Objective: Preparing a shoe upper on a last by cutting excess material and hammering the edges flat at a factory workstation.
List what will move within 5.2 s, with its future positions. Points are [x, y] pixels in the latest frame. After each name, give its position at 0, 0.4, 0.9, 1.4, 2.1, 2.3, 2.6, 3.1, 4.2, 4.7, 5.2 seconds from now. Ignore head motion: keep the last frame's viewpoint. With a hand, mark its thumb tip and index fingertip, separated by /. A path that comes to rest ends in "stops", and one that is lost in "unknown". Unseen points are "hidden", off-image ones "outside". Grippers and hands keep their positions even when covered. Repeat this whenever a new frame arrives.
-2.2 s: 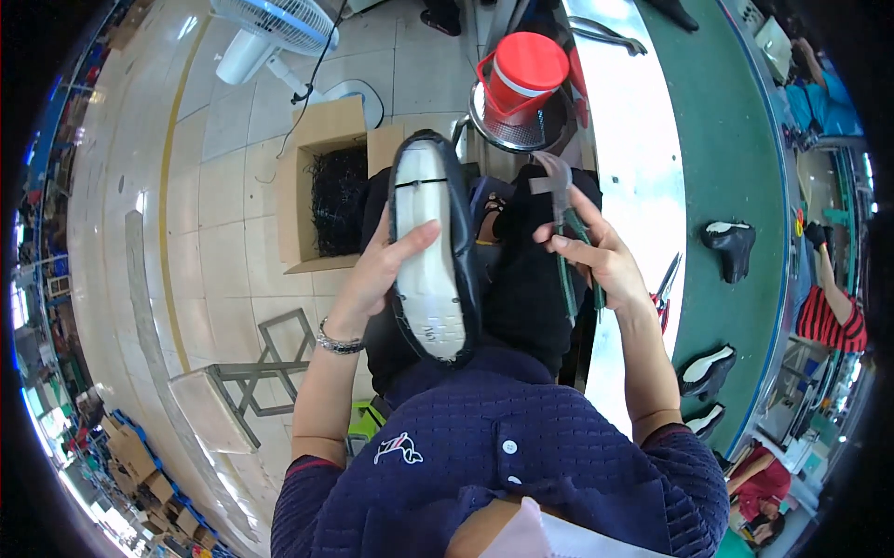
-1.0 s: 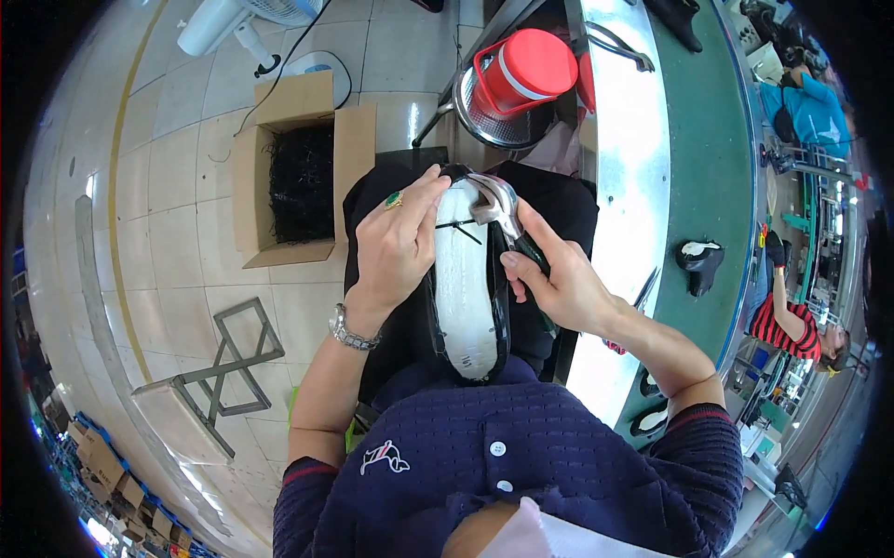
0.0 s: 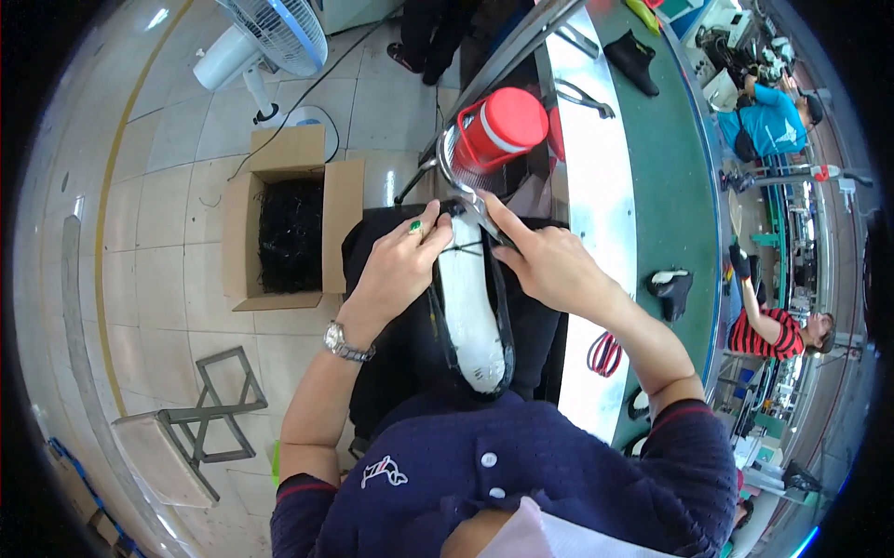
black leather boot on a last with white insole: [472, 297] [465, 302] [467, 304] [458, 298] [473, 299] [462, 304] [459, 313] [454, 307] [464, 308] [464, 308] [527, 225]
green-handled lasting pliers: [487, 223] [486, 212] [477, 210] [521, 202] [602, 240] [594, 255] [594, 255] [594, 255] [594, 255] [601, 264] [618, 255]
red-handled scissors: [606, 349] [606, 349] [606, 349] [606, 349] [606, 349] [606, 349] [605, 345] [582, 374] [614, 354] [629, 353] [629, 353]
left hand: [427, 239]/[443, 218] [426, 236]/[440, 218] [431, 230]/[413, 212] [422, 231]/[401, 216] [413, 233]/[455, 209] [415, 235]/[450, 210] [446, 253]/[417, 201] [439, 299]/[412, 263] [416, 238]/[411, 213] [407, 280]/[397, 235] [529, 200]/[521, 181]
right hand: [503, 243]/[492, 181] [505, 242]/[493, 173] [482, 243]/[464, 183] [507, 240]/[513, 167] [591, 250]/[606, 236] [609, 322]/[623, 316] [599, 342]/[613, 339] [587, 377]/[553, 353] [608, 332]/[606, 339] [587, 277]/[604, 268] [593, 253]/[592, 249]

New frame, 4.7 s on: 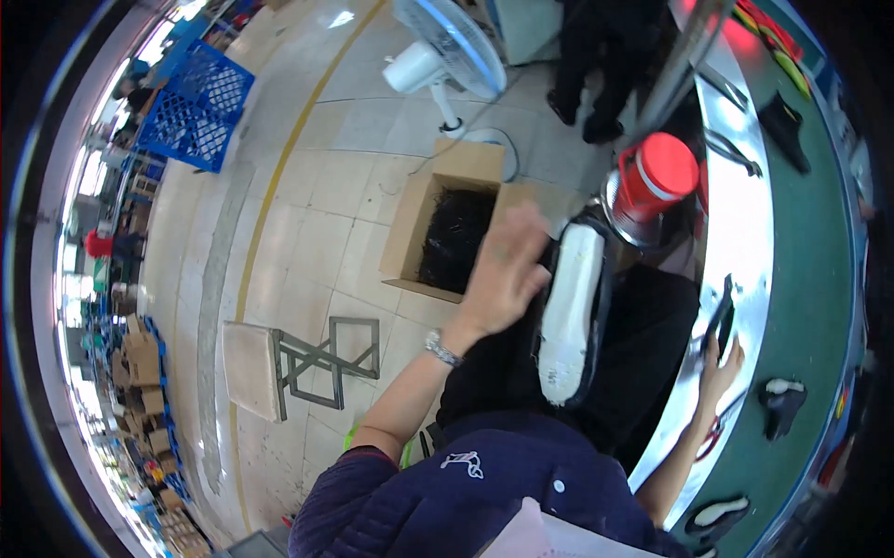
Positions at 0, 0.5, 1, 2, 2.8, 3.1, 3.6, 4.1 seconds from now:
black leather boot on a last with white insole: [574, 310] [651, 248] [645, 248] [649, 263] [649, 255] [647, 253] [648, 255] [645, 248]
green-handled lasting pliers: [722, 317] [738, 306] [726, 284] [723, 265] [713, 250] [708, 237] [695, 251] [687, 223]
left hand: [535, 275]/[534, 232] [659, 229]/[657, 212] [659, 206]/[647, 196] [631, 291]/[655, 247] [638, 286]/[654, 240] [639, 286]/[653, 242] [626, 282]/[640, 226] [618, 271]/[632, 236]
right hand: [712, 340]/[732, 335] [722, 312]/[723, 309] [697, 294]/[700, 252] [692, 281]/[703, 235] [688, 272]/[699, 231] [681, 276]/[691, 229] [675, 279]/[683, 236] [664, 273]/[677, 218]

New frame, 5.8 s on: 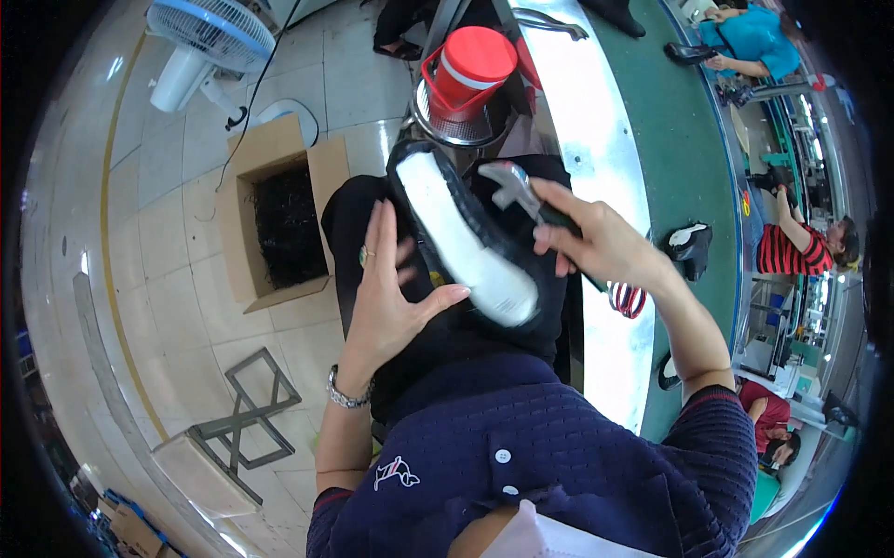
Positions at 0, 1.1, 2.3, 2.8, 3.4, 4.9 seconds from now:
black leather boot on a last with white insole: [465, 234] [439, 250] [426, 254] [431, 255] [431, 243] [431, 247]
green-handled lasting pliers: [542, 212] [469, 301] [421, 183] [427, 245] [457, 270] [479, 290]
left hand: [456, 275]/[397, 206] [389, 282]/[406, 255] [421, 245]/[410, 203] [428, 271]/[406, 219] [368, 268]/[408, 235] [388, 296]/[432, 275]
right hand: [541, 226]/[528, 182] [501, 308]/[443, 277] [455, 215]/[403, 173] [463, 256]/[403, 220] [491, 285]/[436, 257] [517, 288]/[448, 291]

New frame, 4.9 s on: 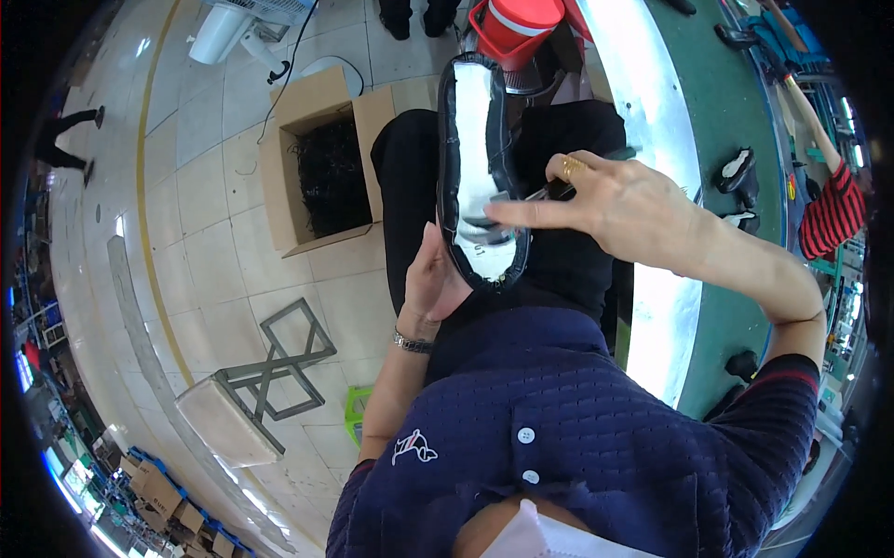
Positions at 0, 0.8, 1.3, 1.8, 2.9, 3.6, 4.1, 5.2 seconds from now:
black leather boot on a last with white insole: [479, 170] [473, 168] [479, 167] [473, 170] [472, 167] [470, 177] [467, 166] [512, 180]
green-handled lasting pliers: [531, 202] [468, 242] [484, 307] [437, 223] [449, 212] [453, 164] [464, 77] [604, 236]
left hand: [432, 218]/[479, 200] [496, 258]/[489, 229] [507, 272]/[457, 199] [505, 267]/[492, 231] [479, 259]/[477, 218] [475, 264]/[475, 226] [478, 231]/[455, 176] [520, 267]/[480, 149]
right hand: [570, 205]/[499, 200] [513, 236]/[427, 231] [525, 279]/[453, 274] [515, 219]/[427, 196] [494, 206]/[416, 189] [501, 168]/[428, 137] [496, 96]/[440, 56] [599, 235]/[582, 237]

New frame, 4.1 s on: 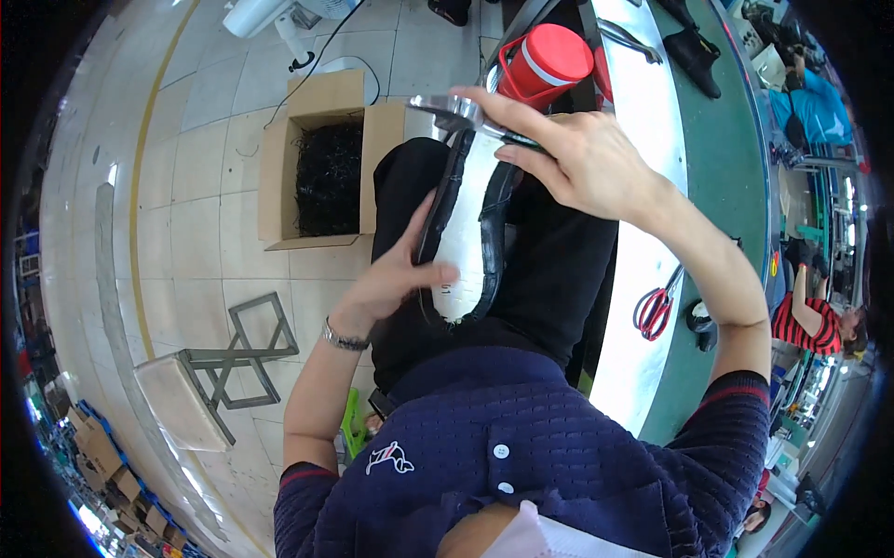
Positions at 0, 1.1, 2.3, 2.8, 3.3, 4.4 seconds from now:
black leather boot on a last with white insole: [469, 209] [497, 230] [496, 268] [502, 267] [502, 243] [651, 194]
green-handled lasting pliers: [489, 127] [567, 304] [554, 332] [551, 335] [606, 247] hidden
left hand: [469, 275]/[455, 214] [499, 313]/[485, 193] [536, 250]/[492, 208] [540, 250]/[500, 206] [548, 224]/[501, 191] [626, 325]/[643, 213]
right hand: [514, 152]/[472, 101] [580, 299]/[564, 297] [555, 320]/[590, 350] [559, 311]/[575, 359] [607, 232]/[607, 254] [686, 266]/[693, 239]

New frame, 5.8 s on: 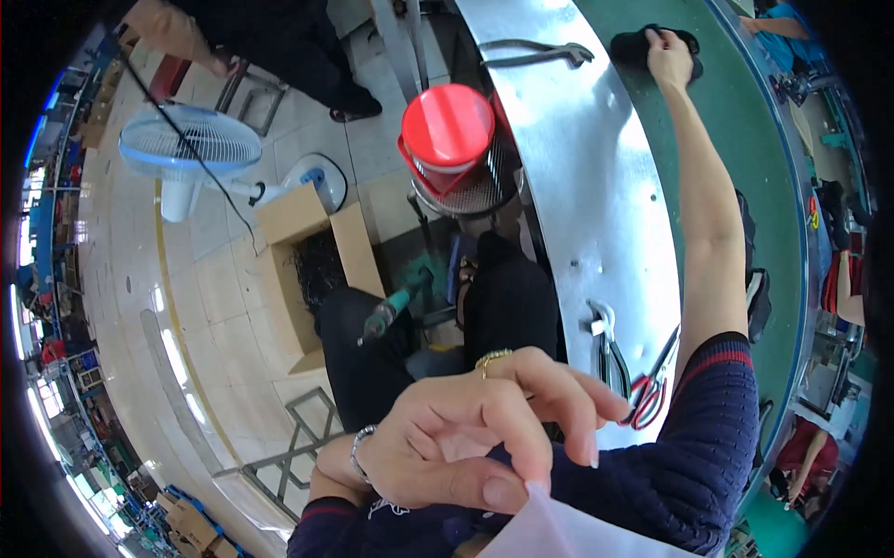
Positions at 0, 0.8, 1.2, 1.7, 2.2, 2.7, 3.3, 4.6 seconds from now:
black leather boot on a last with white insole: [654, 53] [501, 465] [428, 451] [360, 434] [342, 454] [281, 452] [269, 449] [328, 451]
green-handled lasting pliers: [609, 349] [609, 349] [609, 349] [615, 332] [473, 378] [438, 369] [418, 363] [427, 392]
left hand: [509, 492]/[522, 492] [484, 451]/[459, 357] [448, 457]/[391, 374] [353, 429]/[349, 393] [352, 385]/[339, 343] [335, 353]/[333, 338] [343, 367]/[340, 345] [338, 324]/[353, 303]
right hand: [651, 31]/[659, 32] [547, 413]/[524, 383] [570, 338]/[591, 297] [604, 344]/[611, 324] [452, 434]/[449, 357] [397, 410]/[396, 346] [411, 416]/[366, 347] [393, 437]/[391, 380]

